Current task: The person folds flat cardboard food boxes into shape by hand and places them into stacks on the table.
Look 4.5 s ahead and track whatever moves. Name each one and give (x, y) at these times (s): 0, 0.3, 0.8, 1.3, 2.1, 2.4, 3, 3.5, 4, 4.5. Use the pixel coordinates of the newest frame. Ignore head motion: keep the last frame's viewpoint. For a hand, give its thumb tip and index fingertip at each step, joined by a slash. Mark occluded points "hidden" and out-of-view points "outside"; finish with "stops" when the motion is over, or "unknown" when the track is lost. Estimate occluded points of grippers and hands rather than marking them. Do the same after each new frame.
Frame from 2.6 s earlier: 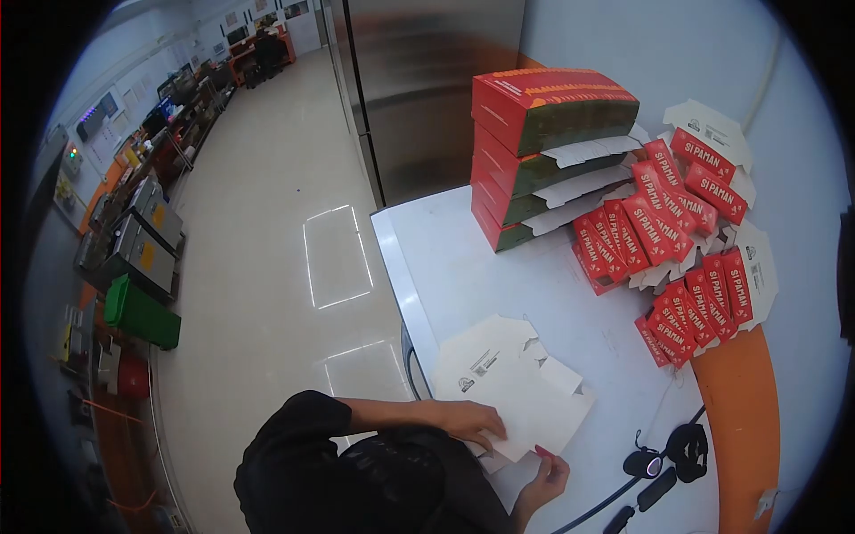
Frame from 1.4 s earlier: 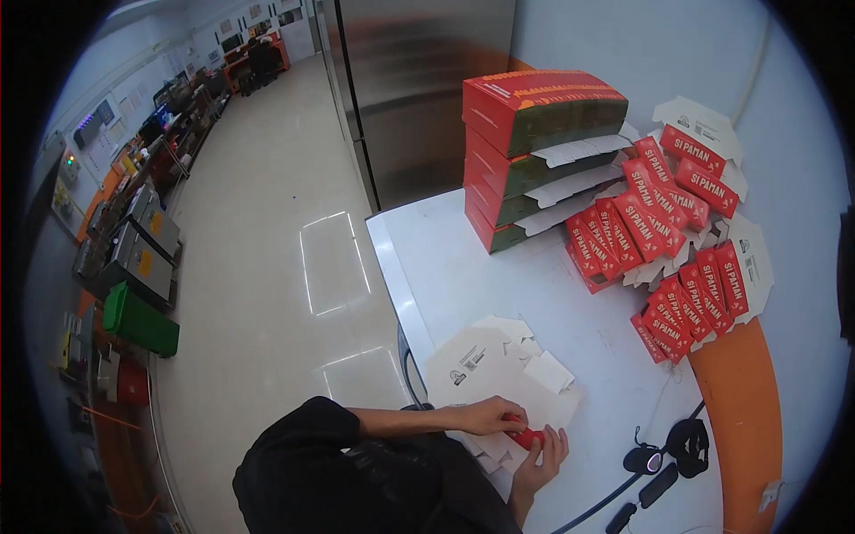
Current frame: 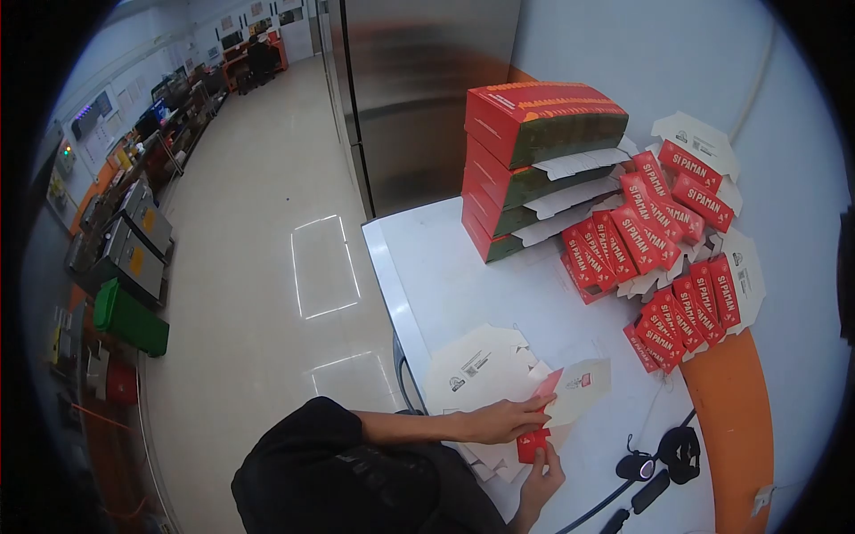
red and white cardboard food box: (550, 411) (568, 410) (580, 453) (544, 421) (523, 420) (513, 407) (539, 439) (549, 410) (668, 410) (742, 279)
red and white cardboard food box: (481, 380) (481, 380) (481, 380) (481, 380) (481, 380) (481, 380) (481, 380) (481, 380) (481, 380) (510, 403)
left hand: (528, 431)/(541, 424) (533, 454)/(551, 446) (526, 450)/(548, 428) (520, 417)/(533, 387) (509, 447)/(518, 441) (500, 416)/(499, 411) (538, 455)/(534, 451) (558, 438)/(555, 436) (537, 461)/(584, 433) (464, 446)/(485, 436)
right hand: (540, 449)/(544, 443) (536, 453)/(545, 444) (549, 467)/(577, 439) (517, 456)/(519, 445) (510, 465)/(540, 435) (554, 464)/(567, 455) (559, 465)/(577, 459) (555, 447)/(572, 437) (638, 445)/(683, 458) (757, 332)/(775, 341)

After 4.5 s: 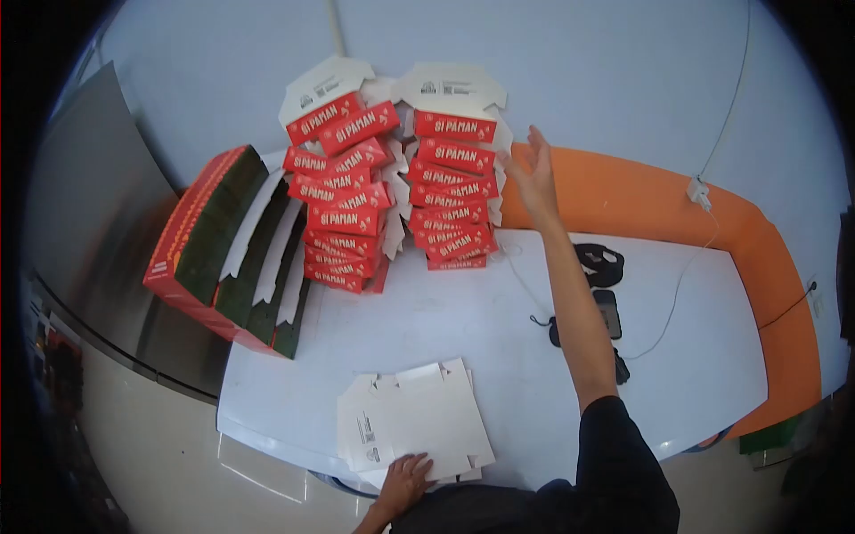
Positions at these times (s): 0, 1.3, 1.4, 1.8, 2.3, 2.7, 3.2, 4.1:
red and white cardboard food box: (417, 422) (397, 425) (394, 425) (412, 420) (419, 405) (423, 409) (442, 426) (422, 419)
left hand: (431, 481)/(432, 460) (435, 445)/(436, 441) (432, 446)/(433, 441) (392, 463)/(379, 436) (417, 447)/(414, 430) (418, 452)/(421, 436) (438, 486)/(381, 435) (399, 468)/(402, 454)
right hand: (495, 154)/(531, 131) (450, 441)/(438, 434) (448, 443)/(438, 436) (452, 431)/(449, 425) (441, 440)/(436, 431) (440, 447)/(434, 437) (441, 463)/(435, 449) (415, 457)/(409, 450)

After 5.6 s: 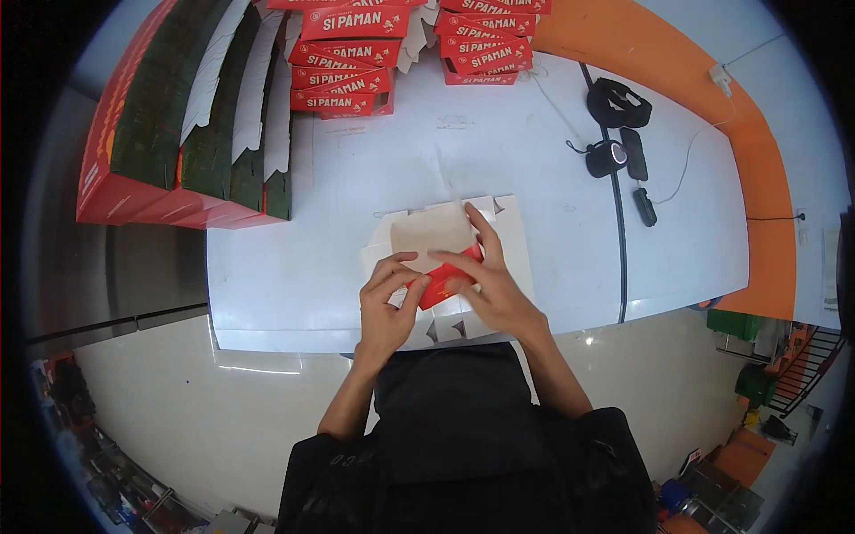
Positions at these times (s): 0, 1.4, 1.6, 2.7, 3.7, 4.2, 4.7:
red and white cardboard food box: (434, 251) (482, 106) stops
red and white cardboard food box: (505, 254) (453, 264) (456, 266) (461, 269) (442, 262) (452, 249) (514, 289)
left hand: (428, 280)/(427, 279) (468, 347)/(478, 302) (483, 341)/(493, 307) (473, 292)/(477, 290) (430, 297)/(433, 267) (452, 316)/(463, 302) (464, 325)/(456, 270)
right hand: (442, 295)/(436, 252) (531, 326)/(529, 305) (538, 321)/(538, 311) (502, 292)/(503, 283) (480, 298)/(479, 288) (478, 302)/(478, 292) (531, 344)/(539, 294)

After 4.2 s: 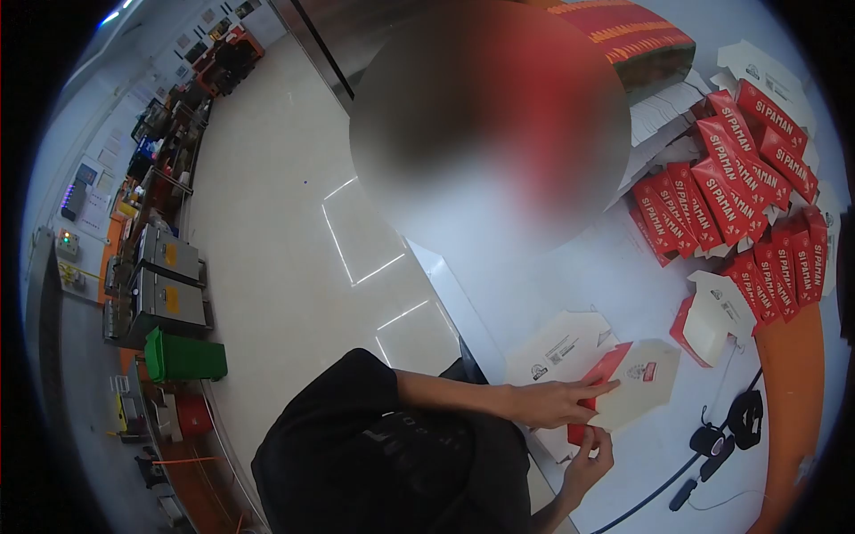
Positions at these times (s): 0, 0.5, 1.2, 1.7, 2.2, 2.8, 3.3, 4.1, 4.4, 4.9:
red and white cardboard food box: (617, 387) (619, 448) (598, 387) (586, 388) (574, 360) (575, 359) (581, 367) (708, 325) stops
red and white cardboard food box: (558, 354) (558, 354) (558, 354) (558, 354) (558, 354) (558, 354) (558, 354) (558, 354) (596, 397) (598, 407)
left hand: (579, 420)/(593, 421) (581, 433)/(625, 404) (579, 398)/(607, 366) (585, 398)/(599, 391) (583, 366)/(573, 362) (574, 382)/(570, 382) (586, 395)/(592, 391) (540, 448)/(577, 436) (558, 444)/(565, 438) (584, 428)/(577, 427)
right hand: (590, 430)/(593, 425) (597, 485)/(632, 466) (578, 424)/(579, 415) (580, 421)/(593, 401) (617, 440)/(631, 432) (599, 390)/(610, 380) (555, 408)/(610, 385) (677, 408)/(710, 397) (583, 472)/(624, 454) (579, 489)/(614, 469)

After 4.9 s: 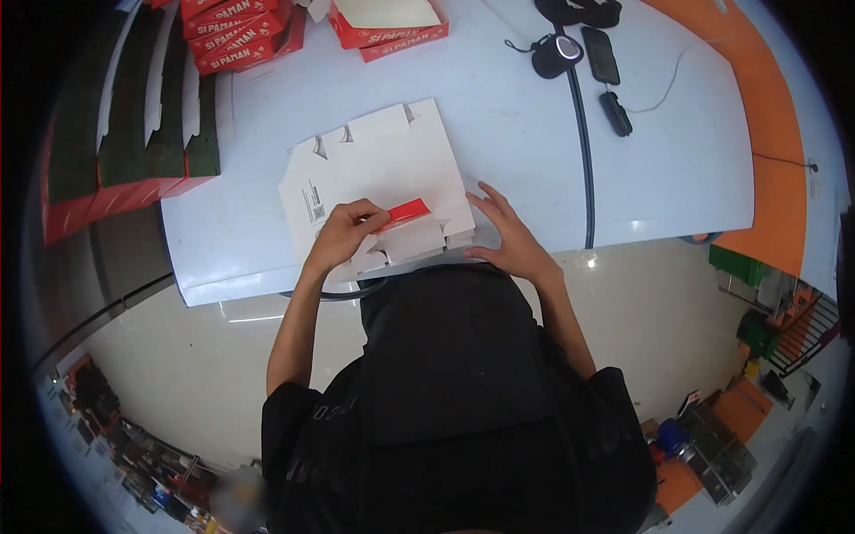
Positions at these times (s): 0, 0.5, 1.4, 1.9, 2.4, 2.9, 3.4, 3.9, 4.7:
red and white cardboard food box: (381, 184) (373, 178) (384, 157) (402, 141) (369, 167) (338, 180) (348, 180) (353, 187) (347, 202)
left hand: (385, 217)/(386, 221) (387, 186)/(393, 189) (350, 172)/(343, 143) (407, 210)/(412, 176) (366, 213)/(354, 187) (356, 239)/(334, 194) (363, 225)/(356, 218) (369, 235)/(365, 234) (335, 238)/(331, 236)
right hand: (469, 250)/(469, 196) (410, 181)/(392, 168) (426, 185)/(413, 169) (416, 195)/(407, 180) (368, 248)/(341, 158) (394, 215)/(387, 210) (391, 219)/(373, 178) (389, 232)/(351, 176) (375, 221)/(352, 176)

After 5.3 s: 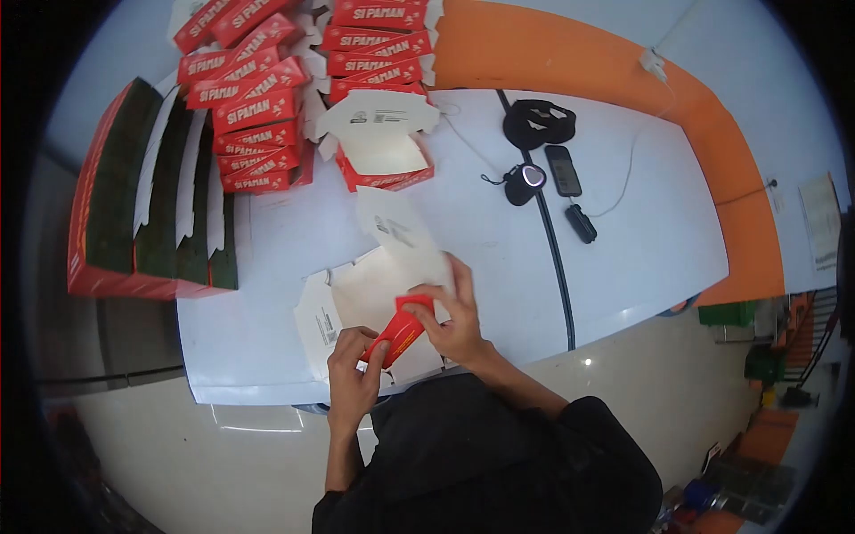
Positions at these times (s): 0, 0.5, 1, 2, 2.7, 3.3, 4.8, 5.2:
red and white cardboard food box: (387, 296) (391, 261) (387, 133) (387, 133) (369, 134) stops
red and white cardboard food box: (325, 320) (325, 320) (325, 320) (377, 319) (375, 315) (371, 313) (368, 292) (391, 288)
left hand: (386, 343)/(380, 346) (429, 322)/(423, 296) (403, 386)/(394, 333) (409, 377)/(411, 359) (407, 364)/(407, 358) (367, 320)/(372, 323) (351, 343)/(351, 322) (394, 319)/(389, 300)
right hand: (408, 311)/(409, 297) (406, 342)/(408, 273) (431, 155)/(448, 100) (393, 249)/(413, 189) (348, 171)/(340, 151) (443, 321)/(432, 287) (422, 320)/(418, 314) (419, 322)/(415, 315)

